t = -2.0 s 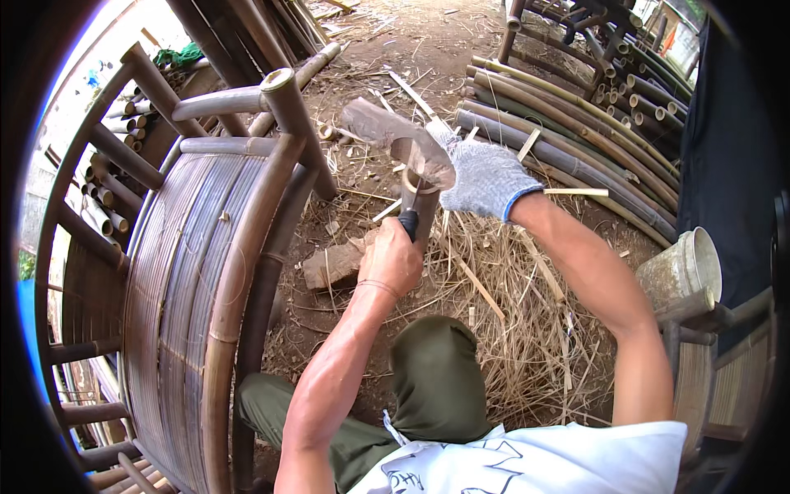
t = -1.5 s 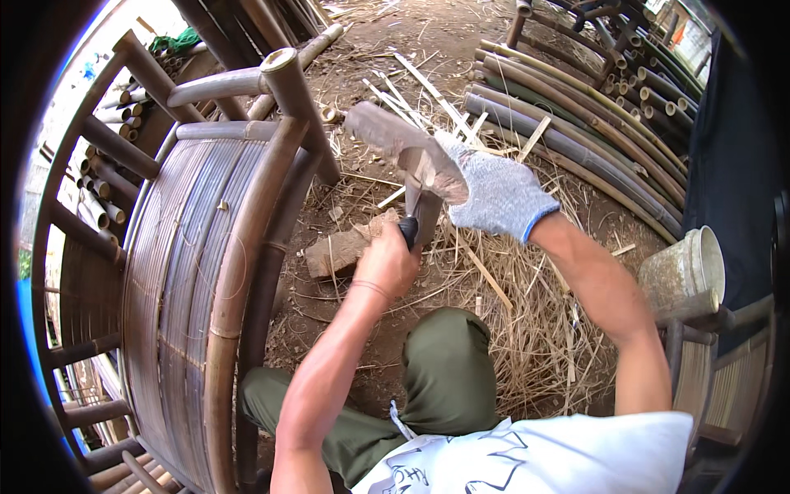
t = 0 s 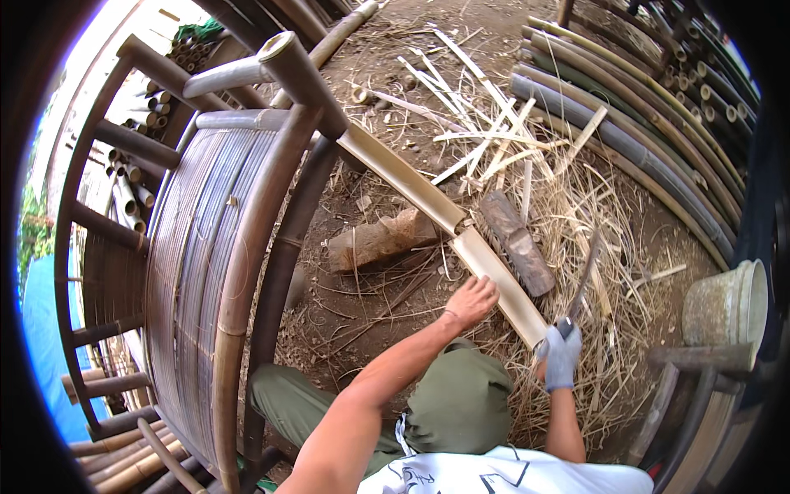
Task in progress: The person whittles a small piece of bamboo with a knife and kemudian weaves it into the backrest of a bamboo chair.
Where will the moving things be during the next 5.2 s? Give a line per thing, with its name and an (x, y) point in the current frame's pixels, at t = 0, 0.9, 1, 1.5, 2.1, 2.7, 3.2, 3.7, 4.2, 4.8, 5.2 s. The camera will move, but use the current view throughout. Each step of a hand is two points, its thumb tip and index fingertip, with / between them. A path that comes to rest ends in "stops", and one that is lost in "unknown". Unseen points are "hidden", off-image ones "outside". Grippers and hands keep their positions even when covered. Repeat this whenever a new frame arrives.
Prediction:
machete with wooden handle: (580, 290) (445, 214) (439, 202) (438, 226) (436, 260) (437, 263) (428, 252) (363, 273) (364, 281) (393, 276) (411, 238)
dark-skinned split bamboo piece: (500, 287) (322, 284) (321, 284) (298, 333) (275, 342) (289, 318) (307, 293) (342, 305) (342, 319) (368, 284) (388, 258)
left hand: (483, 302)/(496, 290) (358, 277)/(347, 266) (356, 279)/(345, 268) (316, 300)/(304, 294) (311, 310)/(298, 300) (321, 284)/(312, 275) (351, 284)/(340, 274) (371, 304)/(358, 291) (373, 307)/(366, 293) (324, 278)/(297, 249) (469, 230)/(433, 130)
right hand: (552, 327)/(560, 320) (454, 247)/(462, 250) (456, 241)/(464, 245) (479, 301)/(484, 288) (450, 319)/(455, 297) (453, 318)/(456, 287) (444, 316)/(445, 292) (404, 338)/(405, 315) (404, 342)/(405, 317) (414, 321)/(421, 311) (426, 315)/(428, 302)

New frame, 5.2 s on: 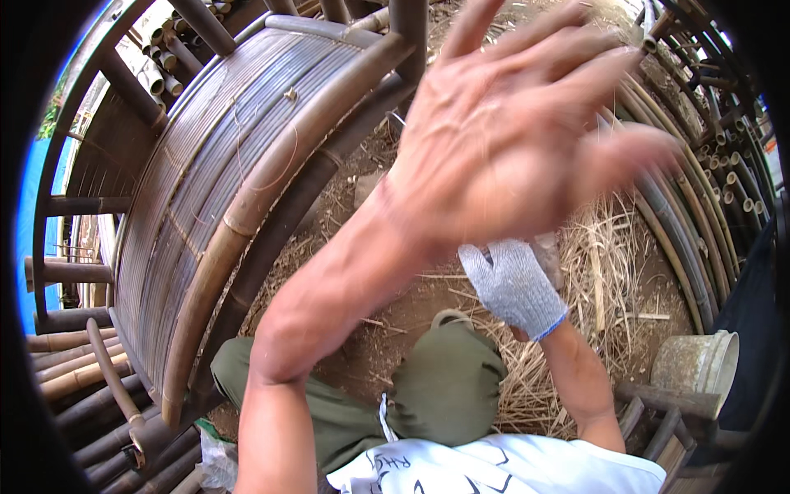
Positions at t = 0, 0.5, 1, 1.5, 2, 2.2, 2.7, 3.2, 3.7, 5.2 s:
machete with wooden handle: (475, 183) (496, 155) (449, 272) (480, 228) (424, 230) (429, 230) (449, 200) (473, 188) (449, 227) (430, 183)
dark-skinned split bamboo piece: (476, 179) (504, 156) (499, 187) stops
narrow bamboo strip: hidden hidden (397, 213) (417, 219) (428, 228) (433, 227) (442, 212) (426, 213) (372, 260) (409, 264)
narrow bamboo strip: hidden hidden hidden hidden hidden hidden hidden (486, 177) (505, 177) (505, 177)
left hand: (597, 164)/(566, 86) (492, 184)/(489, 172) (365, 193)/(356, 179) (404, 224)/(395, 207) (418, 240)/(420, 226) (424, 240)/(424, 225) (429, 164)/(423, 136) (511, 150)/(487, 123) (341, 306)/(346, 308) (389, 338)/(393, 321)
right hand: (473, 262)/(474, 251) (532, 212)/(541, 211) (461, 301)/(469, 305) (489, 295)/(494, 285) (454, 297)/(464, 278) (458, 296)/(467, 278) (475, 266)/(488, 265) (495, 227)/(507, 224) (462, 272)/(472, 252) (455, 215)/(464, 218)

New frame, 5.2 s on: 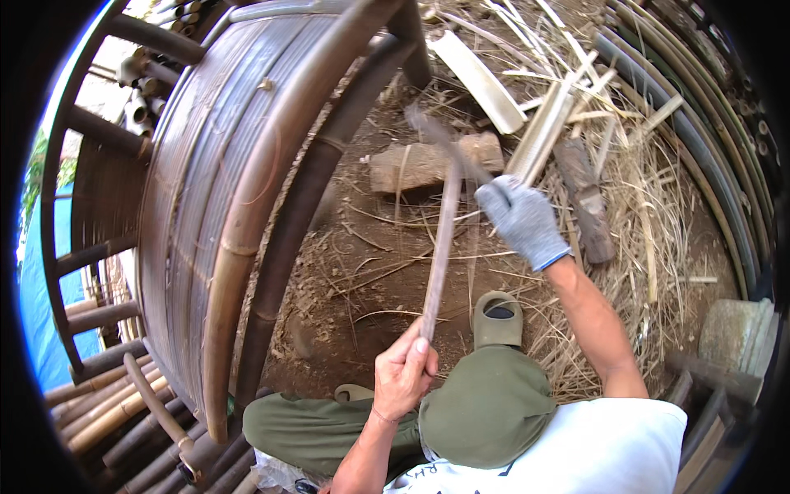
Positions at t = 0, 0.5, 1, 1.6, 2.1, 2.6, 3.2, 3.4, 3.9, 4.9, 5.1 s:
machete with wooden handle: (454, 151) (460, 170) (388, 234) (392, 265) (455, 146) (496, 129) (523, 195) (514, 208) (475, 196) (589, 202) (585, 203)
narrow bamboo strip: (441, 253) (365, 354) (382, 234) (393, 262) (410, 264) (443, 280) (381, 260) (365, 205) (460, 233) (445, 243) (438, 250)
left hand: (424, 346)/(428, 321) (430, 268)/(410, 256) (392, 317)/(393, 297) (391, 319)/(394, 291) (409, 345)/(407, 319) (417, 367)/(416, 346) (263, 271)/(261, 253) (328, 205)/(313, 186) (471, 235)/(453, 212) (312, 228)/(319, 232) (303, 238)/(320, 239)
right hand: (489, 187)/(500, 188) (444, 224)/(439, 239) (428, 267)/(448, 250) (437, 289)/(464, 272) (480, 209)/(497, 214) (499, 191)/(506, 196) (507, 236)/(504, 231) (519, 250)/(515, 238) (518, 291)/(514, 274) (566, 269)/(553, 271) (562, 258)/(553, 267)

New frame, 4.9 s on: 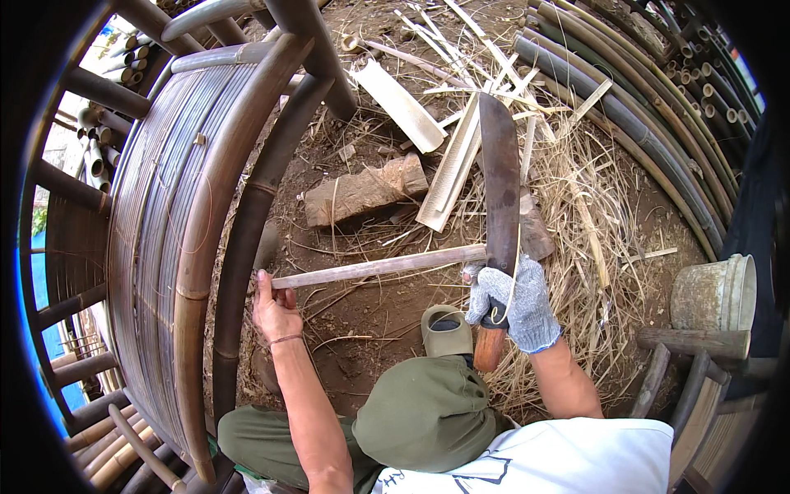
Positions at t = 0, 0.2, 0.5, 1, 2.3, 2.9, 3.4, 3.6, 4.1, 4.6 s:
machete with wooden handle: (501, 204) (501, 205) (496, 266) hidden (495, 291) stops
dark-skinned split bamboo piece: (453, 164) (453, 164) (453, 164) (453, 164) (406, 256) (390, 260) (380, 267) (384, 271) (379, 269) (386, 266)
narrow bamboo strip: (380, 267) (375, 274) (355, 276) (375, 236) (399, 249) (348, 245) (358, 235) (362, 234) (355, 241) (367, 229)
narrow bamboo strip: (462, 156) (462, 156) (462, 156) (462, 156) (395, 260) (359, 277) (359, 279) (361, 279) (354, 285) (358, 277)
left hand: (258, 270)/(266, 273) (252, 280)/(267, 279) (245, 288)/(257, 288) (371, 310)/(375, 303) (409, 290)/(410, 289) (374, 304)/(383, 299) (383, 302)/(384, 294) (387, 301)/(387, 294) (386, 300)/(384, 294) (394, 298)/(393, 291)
right hand: (483, 272)/(472, 275) (481, 262)/(476, 272) (494, 285)/(500, 274) (459, 216)/(482, 208) (419, 293)/(411, 289) (404, 287)/(413, 274) (398, 290)/(403, 277) (400, 290)/(401, 282) (398, 284)/(397, 280) (393, 299)/(395, 284)

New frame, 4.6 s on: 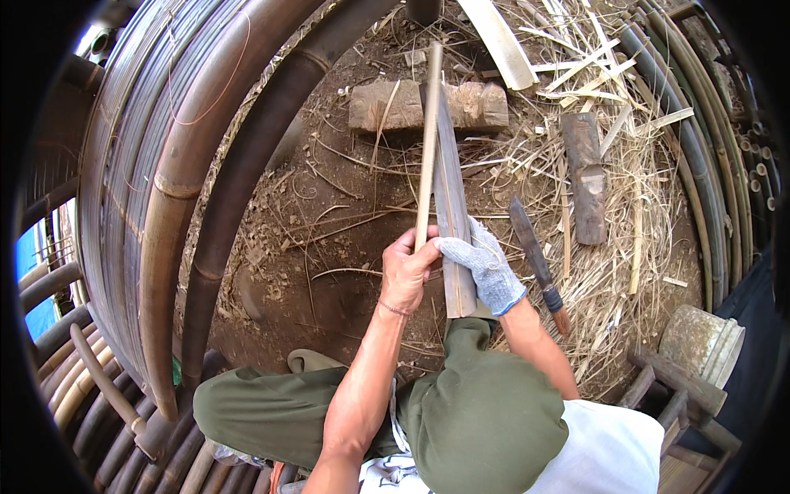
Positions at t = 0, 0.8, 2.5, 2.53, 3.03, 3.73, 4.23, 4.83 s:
machete with wooden handle: (536, 259) (536, 259) (529, 172) (519, 173) (475, 190) (482, 158) (484, 178) (453, 91)
dark-skinned split bamboo piece: (453, 200) (448, 201) (539, 112) stops
narrow bamboo strip: (428, 148) (421, 190) (472, 201) (478, 205) (482, 236) (505, 192) (506, 148) (521, 90)
left hand: (440, 239)/(438, 230) (435, 245)/(432, 245) (478, 220)/(461, 183) (483, 227)/(471, 196) (482, 244)/(483, 222) (515, 146)/(498, 114) (531, 67)/(498, 66) (484, 82)/(480, 140)
right hand: (446, 242)/(443, 223) (451, 245)/(445, 228) (552, 319)/(559, 274) (548, 320)/(555, 273) (531, 343)/(539, 292) (538, 299)/(551, 267) (504, 229)/(517, 223) (506, 172)/(509, 181)

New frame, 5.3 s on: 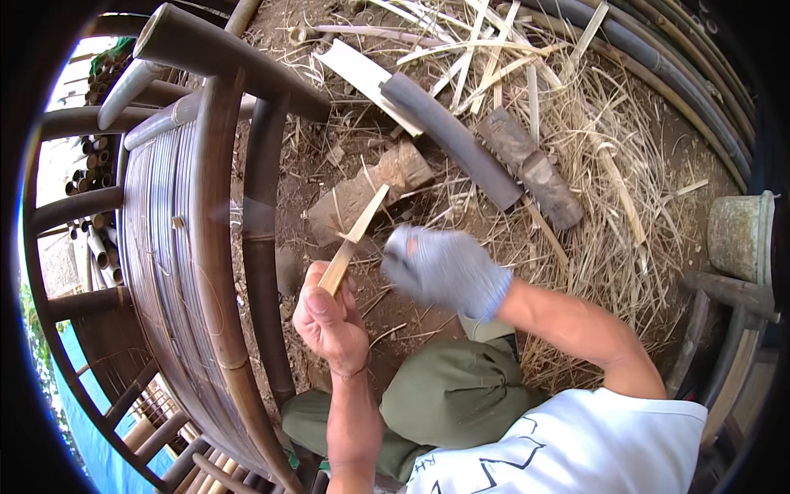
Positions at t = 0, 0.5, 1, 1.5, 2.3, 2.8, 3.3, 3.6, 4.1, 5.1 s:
machete with wooden handle: (333, 237) (324, 246) (374, 193) (386, 186) (379, 200) (501, 136) (383, 303) (378, 261) (367, 324) (398, 96)
narrow bamboo strip: (353, 241) (343, 253) (347, 250) (362, 235) (357, 232) (387, 272) (383, 242) (392, 271) (371, 260) (386, 259)
left hand: (303, 296)/(340, 311) (288, 314)/(324, 334) (274, 298)/(318, 337) (286, 296)/(328, 336) (272, 295)/(320, 335) (355, 346)/(381, 346) (400, 326)/(411, 329) (406, 359)/(412, 349) (394, 352)/(401, 330) (384, 296)/(398, 277)
right hand: (389, 268)/(402, 254) (374, 282)/(386, 266) (415, 226)/(433, 217) (424, 213)/(440, 211) (418, 229)/(428, 225) (494, 188)/(487, 183) (427, 312)/(431, 279) (420, 273)/(438, 255) (410, 320)/(429, 295) (392, 155)/(397, 168)

